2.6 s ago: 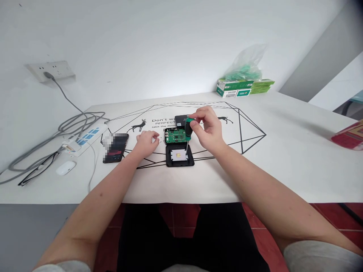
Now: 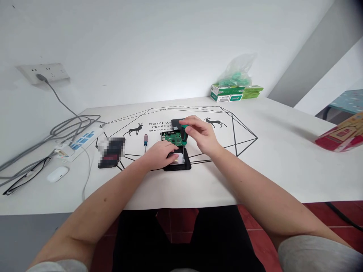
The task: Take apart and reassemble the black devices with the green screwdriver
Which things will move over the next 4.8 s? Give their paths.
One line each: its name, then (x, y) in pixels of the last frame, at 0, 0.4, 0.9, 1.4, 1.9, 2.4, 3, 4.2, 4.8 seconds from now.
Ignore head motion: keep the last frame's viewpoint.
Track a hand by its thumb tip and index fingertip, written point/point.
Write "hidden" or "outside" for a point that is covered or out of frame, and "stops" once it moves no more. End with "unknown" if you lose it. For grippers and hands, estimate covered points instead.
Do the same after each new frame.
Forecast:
green and black screwdriver: (184, 138) (186, 131) (198, 133) (201, 153) (201, 153) (201, 153) (201, 153) (201, 153) (178, 129)
black device cover with label: (178, 159) (177, 160) (178, 158) (161, 135) (163, 131) (174, 140) (174, 145) stops
black device body with green circuit board: (173, 139) (173, 139) (173, 139) (173, 140) (174, 147) (175, 149) stops
left hand: (177, 155)/(178, 152) (181, 161)/(180, 158) (180, 164)/(180, 156) (158, 128)/(158, 129) (159, 134)/(153, 124) (168, 153)/(167, 129) (169, 157)/(167, 135) (154, 138)/(157, 138) (156, 141)/(160, 141)
right hand: (186, 127)/(179, 125) (179, 132)/(184, 125) (191, 124)/(197, 120) (178, 142)/(178, 142) (178, 133)/(181, 138) (177, 153)/(172, 135) (176, 157)/(170, 141) (187, 132)/(195, 129) (187, 118)/(189, 124)

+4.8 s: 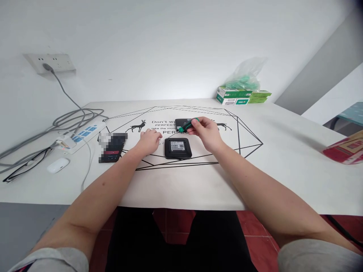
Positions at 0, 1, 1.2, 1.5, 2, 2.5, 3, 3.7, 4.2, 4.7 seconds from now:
green and black screwdriver: (183, 129) (183, 131) (184, 130) (184, 130) (185, 130) (186, 128) (175, 135) (188, 133) stops
left hand: (159, 139)/(162, 140) (161, 137)/(167, 139) (162, 139)/(168, 140) (162, 140)/(168, 141) (162, 140)/(168, 141) (158, 137)/(166, 139) (155, 139)/(160, 139) (166, 143)/(171, 141) (167, 148)/(174, 144) (165, 146)/(173, 142)
right hand: (193, 118)/(194, 124) (188, 122)/(191, 124) (188, 121)/(192, 124) (188, 120)/(193, 125) (189, 119)/(194, 124) (191, 118)/(196, 122) (177, 133)/(180, 130) (193, 121)/(195, 125) stops

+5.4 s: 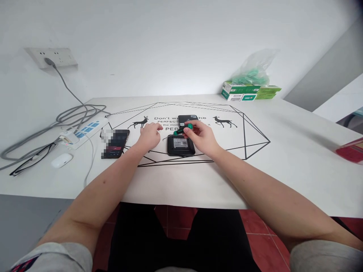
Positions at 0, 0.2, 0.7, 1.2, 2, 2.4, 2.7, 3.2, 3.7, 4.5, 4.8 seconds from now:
green and black screwdriver: (178, 132) (188, 126) (205, 122) (201, 124) (203, 123) (204, 122) (202, 125) (197, 127) (192, 125) stops
left hand: (154, 133)/(162, 131) (161, 134)/(167, 132) (179, 158)/(179, 135) (178, 158)/(179, 136) (178, 159)/(180, 138) (183, 162)/(185, 139) (177, 166)/(180, 135) (176, 166)/(176, 135) (173, 166)/(173, 133) stops
right hand: (182, 129)/(184, 126) (196, 117)/(198, 118) (214, 113)/(214, 113) (209, 115)/(208, 116) (211, 114)/(211, 114) (210, 111)/(217, 109) (205, 114)/(212, 111) (197, 118)/(204, 112) (197, 113)/(194, 109) (197, 112)/(190, 109) (186, 114)/(193, 111)

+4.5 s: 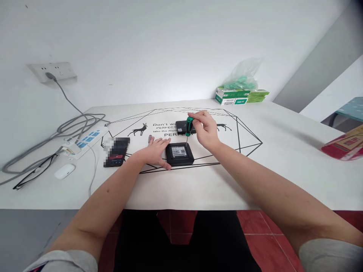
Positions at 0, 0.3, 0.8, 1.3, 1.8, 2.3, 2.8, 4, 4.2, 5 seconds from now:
green and black screwdriver: (188, 131) (188, 131) (188, 131) (188, 133) (186, 130) (179, 133) stops
black device cover with label: (179, 153) (179, 153) (179, 152) (179, 153) (186, 154) stops
black device body with green circuit board: (179, 156) (179, 157) (179, 156) (179, 156) (186, 158) stops
left hand: (172, 169)/(170, 139) (172, 169)/(171, 139) (173, 170)/(171, 139) (172, 169)/(170, 141) (178, 172)/(176, 144) stops
right hand: (193, 119)/(186, 117) (183, 121)/(190, 118) (193, 121)/(185, 119) (182, 124)/(188, 119) (189, 121)/(190, 112) (178, 127)/(178, 118) (178, 126)/(178, 118) (186, 122)/(177, 118) (181, 124)/(181, 119) (184, 123)/(177, 119)

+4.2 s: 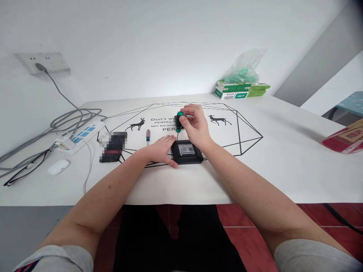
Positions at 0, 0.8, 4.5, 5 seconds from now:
left hand: (179, 169)/(177, 137) (179, 169)/(177, 138) (176, 163)/(179, 134) unknown
right hand: (180, 117)/(180, 112) (183, 116)/(176, 112) (172, 129)/(180, 123) (176, 127)/(175, 123)

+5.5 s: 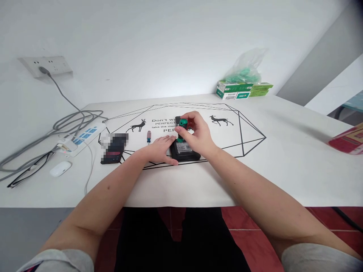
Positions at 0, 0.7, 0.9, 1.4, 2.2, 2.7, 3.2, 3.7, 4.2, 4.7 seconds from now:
black device body with green circuit board: (185, 153) (185, 151) (185, 152) (183, 149) (165, 134) (167, 133) (167, 130) (166, 124) stops
left hand: (179, 164)/(178, 137) (179, 165)/(177, 137) (179, 165)/(177, 137) (178, 161)/(175, 135) (170, 147)/(161, 118) (166, 142)/(157, 124) (161, 139)/(161, 140) (164, 139)/(162, 132) (166, 139)/(162, 131) (167, 139)/(162, 131)
right hand: (175, 127)/(178, 120) (200, 130)/(202, 131) (193, 130)/(196, 132) (180, 130)/(186, 130) (169, 153)/(167, 130) (176, 143)/(171, 135) (181, 139)/(176, 141) (178, 138)/(175, 130) (178, 133)/(178, 120) (175, 133)/(177, 124)

